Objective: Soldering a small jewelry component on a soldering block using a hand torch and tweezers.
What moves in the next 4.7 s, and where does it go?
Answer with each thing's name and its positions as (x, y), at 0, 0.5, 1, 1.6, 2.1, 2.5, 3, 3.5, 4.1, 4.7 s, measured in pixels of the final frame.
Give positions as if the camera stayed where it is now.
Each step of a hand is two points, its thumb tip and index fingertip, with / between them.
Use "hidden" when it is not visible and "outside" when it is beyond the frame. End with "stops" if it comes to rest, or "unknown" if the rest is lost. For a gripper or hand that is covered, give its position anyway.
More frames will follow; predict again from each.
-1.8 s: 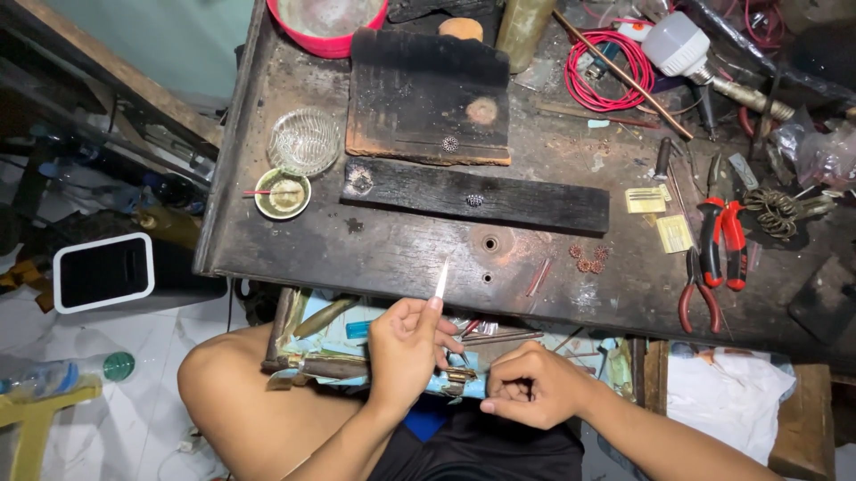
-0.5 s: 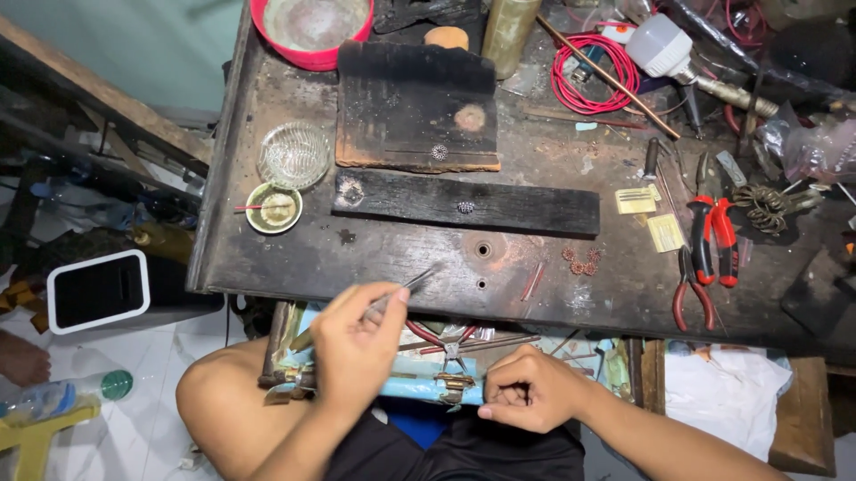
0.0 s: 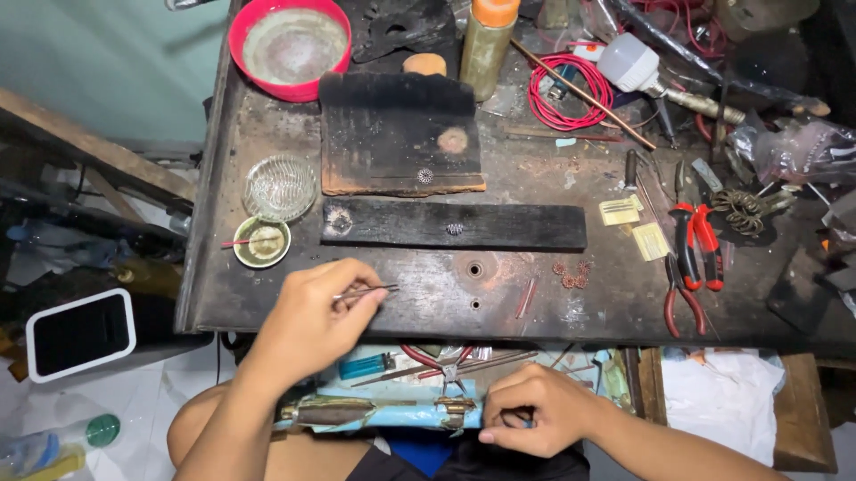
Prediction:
metal tweezers: (365, 290) (385, 319) (391, 317) (391, 317) (392, 316) (392, 315) (391, 315) (397, 246) (406, 241) (411, 240)
left hand: (379, 295)/(376, 296) (403, 318)/(398, 314) (405, 315)/(405, 312) (405, 316)/(406, 312) (406, 314)/(406, 310) (407, 315)/(407, 310) (406, 312)/(406, 310) (422, 241)/(416, 244) (428, 237)/(420, 236) (430, 238)/(424, 237)
right hand: (478, 430)/(493, 430) (505, 318)/(509, 330) (504, 316)/(511, 330) (504, 315)/(510, 329) (503, 315)/(508, 329) (503, 314)/(508, 328) (502, 315)/(507, 329) (499, 315)/(501, 315) stops

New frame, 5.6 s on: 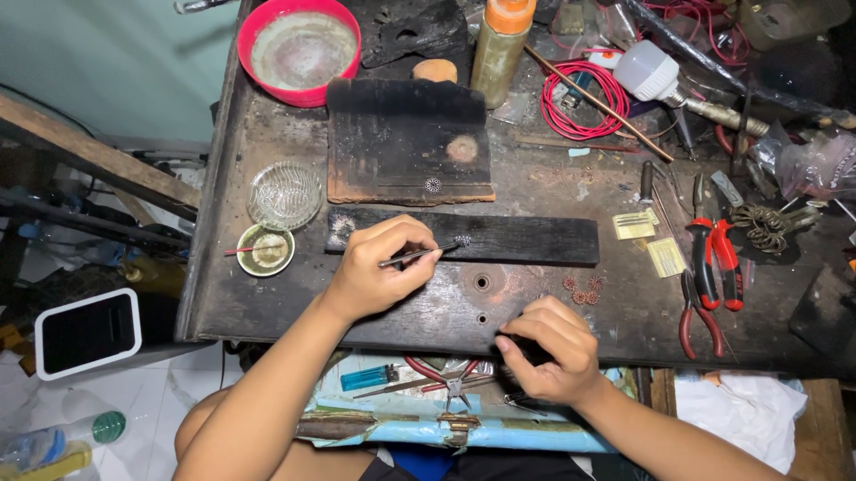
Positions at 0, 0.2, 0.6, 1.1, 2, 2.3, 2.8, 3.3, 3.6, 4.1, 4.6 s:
metal tweezers: (416, 255) (416, 255) (416, 256) (418, 256) (417, 257) (416, 258) (418, 258) (406, 260) (403, 266) (414, 264) (414, 263)
left hand: (437, 253)/(431, 251) (437, 252)/(431, 250) (437, 252)/(431, 250) (437, 251)/(431, 251) (437, 252)/(430, 252) (437, 253)/(431, 251) (437, 253)/(431, 251) (428, 254)/(421, 252) (427, 261)/(415, 259) (435, 259)/(427, 257) (436, 259)/(429, 255)
right hand: (500, 334)/(504, 334) (500, 334)/(504, 334) (500, 335)/(504, 335) (499, 335)/(505, 335) (499, 336)/(504, 336) (499, 336)/(503, 335) (500, 337)/(504, 336) (499, 338)/(503, 337) (465, 355)/(465, 321) (423, 335)/(442, 272) (421, 334)/(440, 271)

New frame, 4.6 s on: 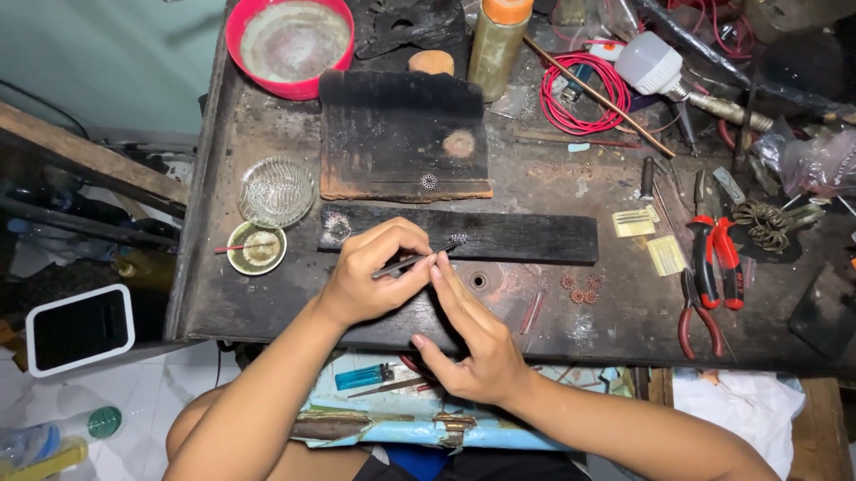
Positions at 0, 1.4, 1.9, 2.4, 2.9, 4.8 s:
metal tweezers: (409, 262) (410, 261) (410, 260) (411, 260) (411, 261) (437, 310)
left hand: (432, 257)/(424, 253) (433, 255)/(424, 252) (432, 255)/(424, 253) (433, 255)/(424, 253) (432, 256)/(424, 254) (88, 215)/(99, 203)

